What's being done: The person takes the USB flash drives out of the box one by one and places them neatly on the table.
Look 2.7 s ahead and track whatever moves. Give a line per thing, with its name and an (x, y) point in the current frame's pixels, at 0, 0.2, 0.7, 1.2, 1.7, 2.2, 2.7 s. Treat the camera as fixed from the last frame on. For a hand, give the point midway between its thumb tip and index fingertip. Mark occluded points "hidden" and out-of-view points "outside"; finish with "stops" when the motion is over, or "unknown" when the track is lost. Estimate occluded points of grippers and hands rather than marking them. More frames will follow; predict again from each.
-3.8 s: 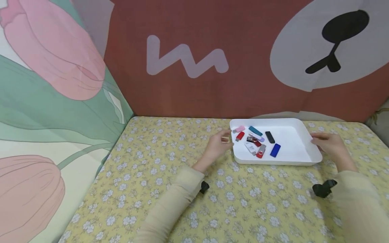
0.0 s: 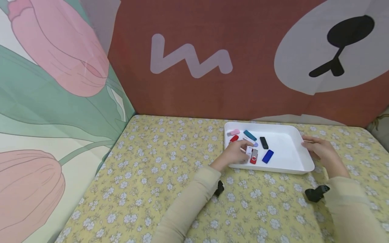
white USB flash drive: (249, 151) (248, 147) (235, 135) (210, 131) (202, 133) stops
left hand: (254, 153) (253, 148) (239, 136) (213, 130) (204, 132) stops

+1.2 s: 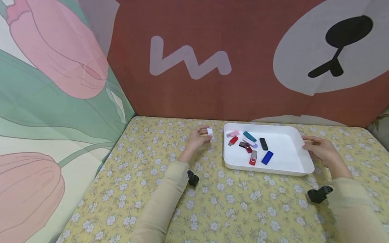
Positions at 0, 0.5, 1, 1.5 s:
white USB flash drive: (210, 132) (201, 135) stops
left hand: (212, 131) (203, 133) stops

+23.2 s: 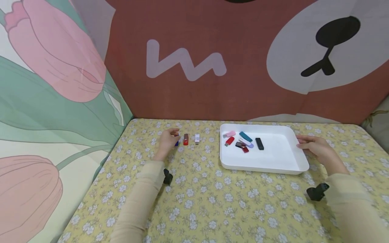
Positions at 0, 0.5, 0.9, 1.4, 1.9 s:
left hand: (182, 133) (209, 130) (228, 135) (239, 142) (243, 145)

